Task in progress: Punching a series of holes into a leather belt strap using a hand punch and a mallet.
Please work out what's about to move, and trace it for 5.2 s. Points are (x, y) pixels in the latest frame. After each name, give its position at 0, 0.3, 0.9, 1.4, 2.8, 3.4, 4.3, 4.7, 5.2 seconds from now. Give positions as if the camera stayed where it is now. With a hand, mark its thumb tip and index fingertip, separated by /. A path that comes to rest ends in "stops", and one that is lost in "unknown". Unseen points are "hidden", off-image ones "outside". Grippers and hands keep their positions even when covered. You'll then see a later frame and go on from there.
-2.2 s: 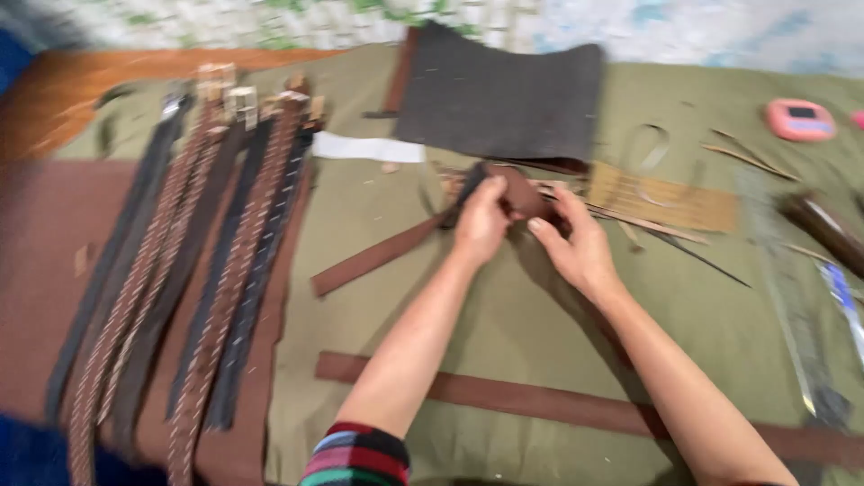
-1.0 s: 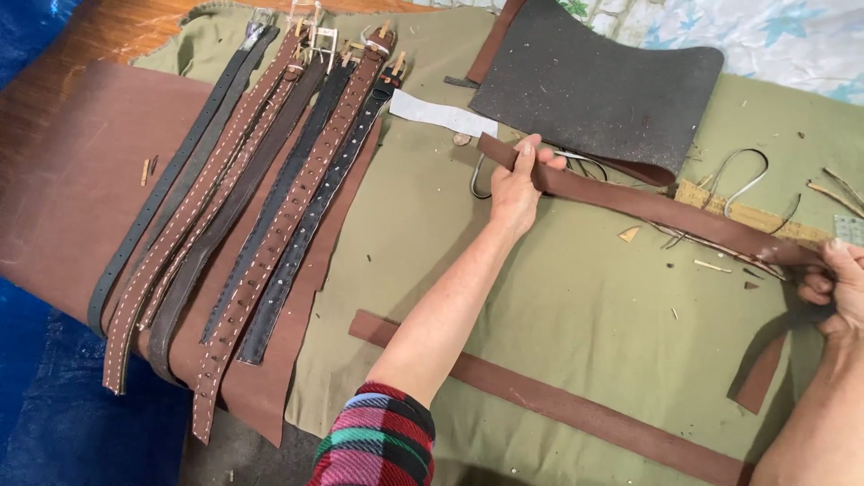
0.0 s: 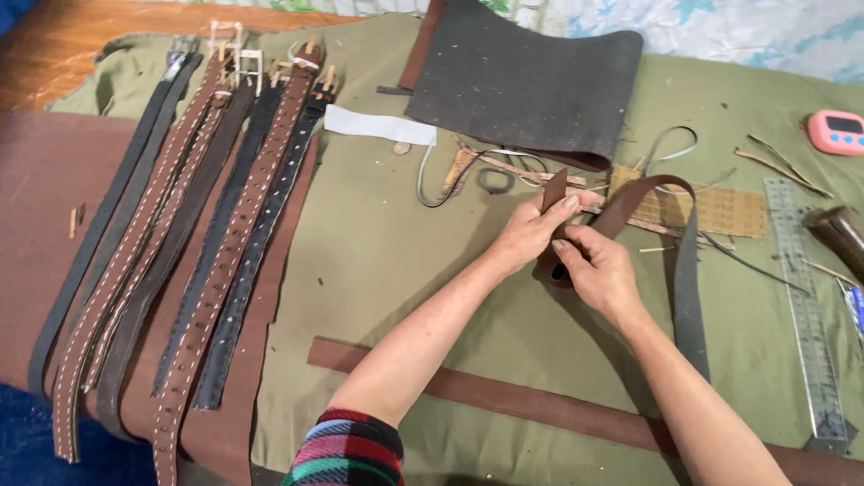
brown leather strap with grey backing: (635, 192) (644, 189) (638, 192) (635, 189) (645, 184) (654, 178) (648, 180) (639, 185) (639, 187)
brown leather strap with grey backing: (581, 414) (581, 414) (581, 414) (581, 414) (659, 404) (617, 400) (610, 398) stops
left hand: (582, 190)/(592, 192) (533, 175)/(538, 168) (573, 203)/(560, 217) (562, 190)/(549, 210) (546, 185)/(553, 181) (554, 187)/(553, 181) (550, 184)/(552, 184) (539, 171)/(547, 167) (528, 166)/(532, 163)
right hand: (559, 243)/(558, 234) (580, 233)/(574, 229) (568, 239)/(567, 233) (574, 232)/(578, 225) (622, 258)/(613, 250) (574, 204)/(577, 204) (571, 221)/(565, 207) (570, 228)/(560, 229) (561, 207)/(557, 204)

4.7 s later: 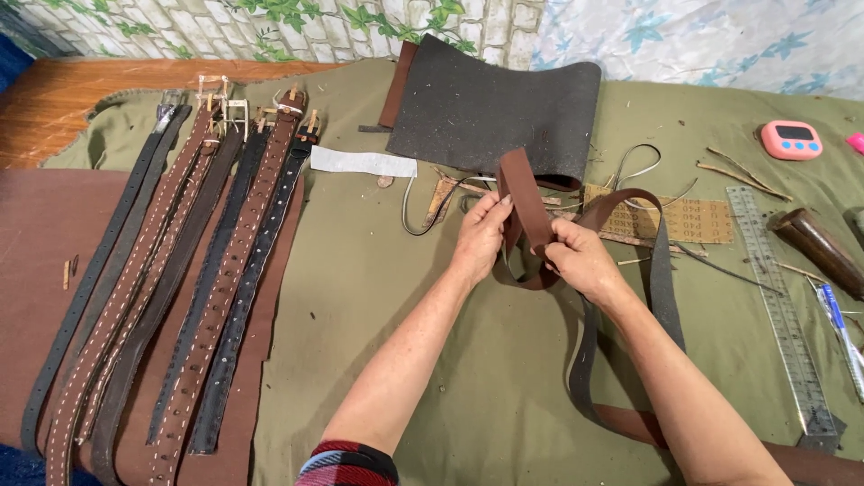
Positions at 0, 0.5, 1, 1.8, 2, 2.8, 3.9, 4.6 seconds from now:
brown leather strap with grey backing: (594, 410) (593, 413) (592, 414) (572, 410) stops
left hand: (514, 195)/(521, 191) (503, 191)/(507, 188) (512, 195)/(515, 193) (519, 200)/(521, 196) (520, 195)/(528, 190) (519, 194)/(519, 182) (532, 218)/(539, 197) (523, 211)/(523, 204)
right hand: (550, 247)/(540, 248) (538, 227)/(534, 224) (551, 235)/(545, 227) (517, 248)/(513, 257) (527, 239)/(523, 246) (537, 237)/(537, 250) (550, 228)/(554, 215) (544, 237)/(547, 229)

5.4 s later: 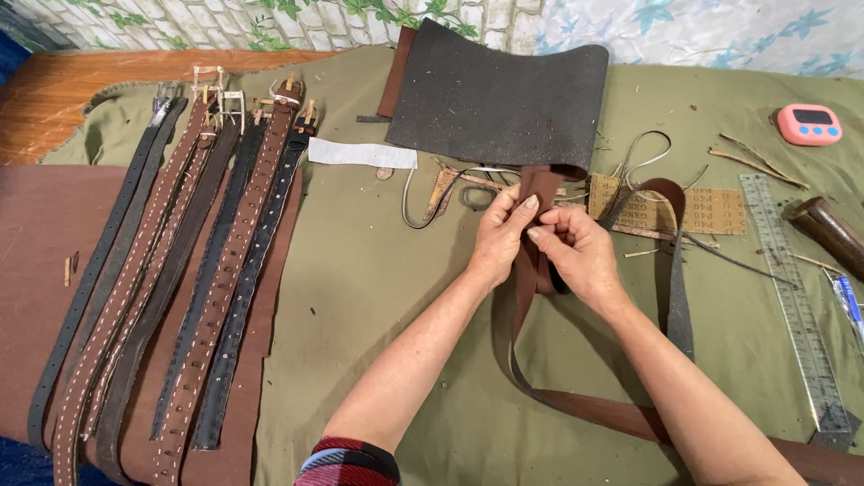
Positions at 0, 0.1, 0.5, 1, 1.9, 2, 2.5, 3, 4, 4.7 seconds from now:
left hand: (536, 194)/(535, 182) (530, 196)/(531, 180) (553, 207)/(559, 191) (560, 215)/(554, 192) (530, 196)/(535, 198) (530, 199)/(536, 203) (542, 200)/(540, 192) (546, 204)/(537, 180) (547, 199)/(546, 189) (516, 181)/(519, 182)
right hand: (535, 232)/(546, 218) (532, 232)/(549, 217) (543, 229)/(568, 217) (540, 229)/(561, 218) (578, 210)/(573, 201) (571, 213)/(567, 206) (548, 219)/(542, 210) (548, 214)/(540, 209) (568, 208)/(565, 205) (540, 234)/(539, 223)

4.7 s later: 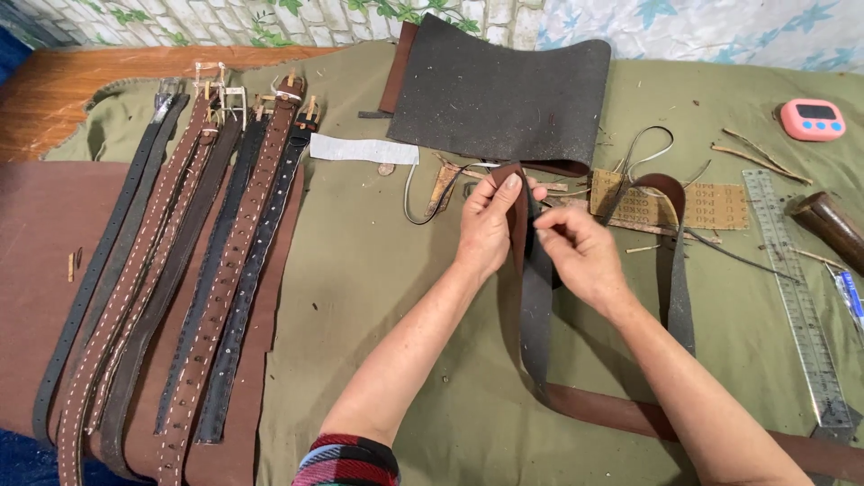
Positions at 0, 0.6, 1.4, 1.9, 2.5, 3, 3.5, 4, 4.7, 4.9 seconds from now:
brown leather strap with grey backing: (629, 184) (566, 302) (642, 338) (606, 322) (609, 360) (648, 390) (647, 381) (624, 367) (649, 363) (662, 387)
brown leather strap with grey backing: (574, 402) (656, 392) (624, 353) (607, 325) (624, 335) (649, 351) (647, 345) (632, 315) hidden hidden
left hand: (519, 176)/(521, 177) (427, 133)/(434, 133) (431, 156)/(436, 158) (414, 163)/(418, 164) (425, 162)/(428, 163) (446, 167)/(450, 179) (439, 164)/(443, 162) (420, 158)/(424, 159) (437, 168)/(396, 154) (462, 208)/(423, 190)
right hand: (543, 230)/(542, 219) (580, 325)/(579, 318) outside (682, 381)/(679, 356) outside outside outside outside outside (550, 278)/(537, 265)

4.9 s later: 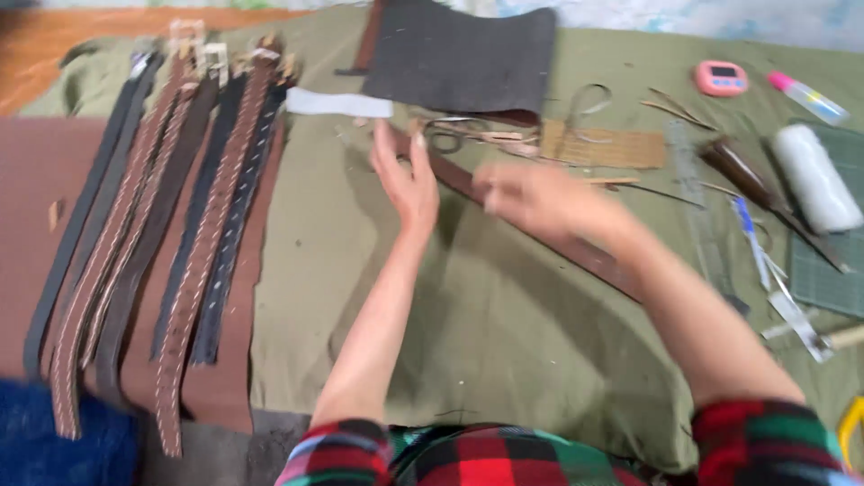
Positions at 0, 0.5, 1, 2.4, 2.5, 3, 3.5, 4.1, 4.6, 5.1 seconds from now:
brown leather strap with grey backing: (583, 250) (583, 250) (583, 250) (553, 217) (547, 213) (566, 225) (582, 221) (565, 208) (561, 204) (557, 190)
brown leather strap with grey backing: hidden hidden hidden (569, 233) (565, 231) (582, 243) (599, 248) (584, 236) (582, 234) (581, 228)
left hand: (427, 138)/(393, 121) (699, 365)/(699, 302) (781, 442)/(707, 403) (428, 173)/(426, 175) (427, 173)/(426, 175) (429, 173)/(425, 172) (434, 139)/(429, 138) (427, 134)/(429, 126) (425, 138)/(428, 127) (452, 141)/(456, 134)
right hand: (502, 192)/(492, 184) (759, 20)/(751, 19) (731, 49)/(732, 48) (444, 181)/(446, 163) (444, 178)/(445, 162) (442, 180)/(445, 158) (459, 167)/(459, 153) (453, 164)/(456, 148) (456, 158)/(460, 131) (462, 145)/(464, 119)

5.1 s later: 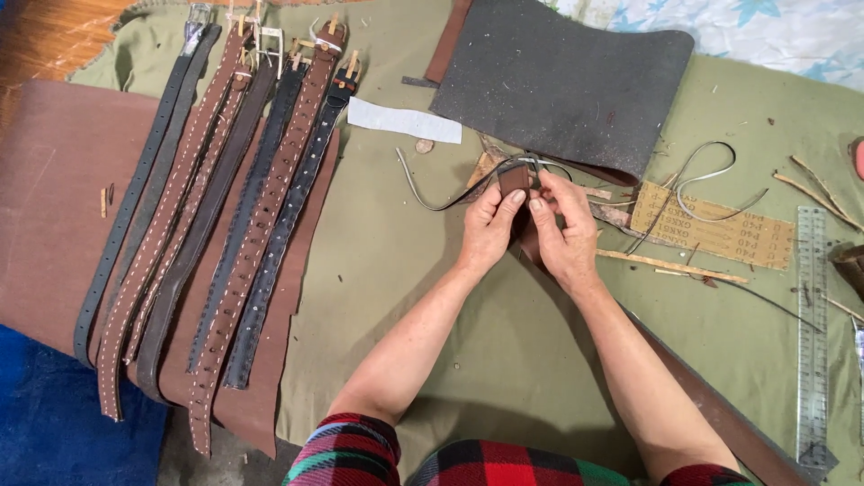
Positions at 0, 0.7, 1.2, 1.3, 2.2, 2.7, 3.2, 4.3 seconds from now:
brown leather strap with grey backing: (648, 343) (659, 352) (662, 352) (662, 352) (666, 356) (676, 366) (585, 308) (574, 312)
brown leather strap with grey backing: (656, 339) (670, 352) (673, 353) (672, 353) (677, 356) (689, 369) (685, 372) (581, 300)
left hand: (522, 190)/(528, 182) (515, 192)/(512, 173) (519, 194)/(512, 182) (517, 192)/(511, 182) (515, 192)/(505, 173) (501, 181)/(507, 180) (450, 166)/(460, 161) (382, 175)/(390, 178)
right hand: (533, 200)/(542, 171) (539, 195)/(542, 194) (538, 196)/(539, 196) (536, 197)/(538, 198) (532, 198)/(534, 200) (526, 209)/(520, 205) (516, 248)/(513, 254) (662, 386)/(662, 393)

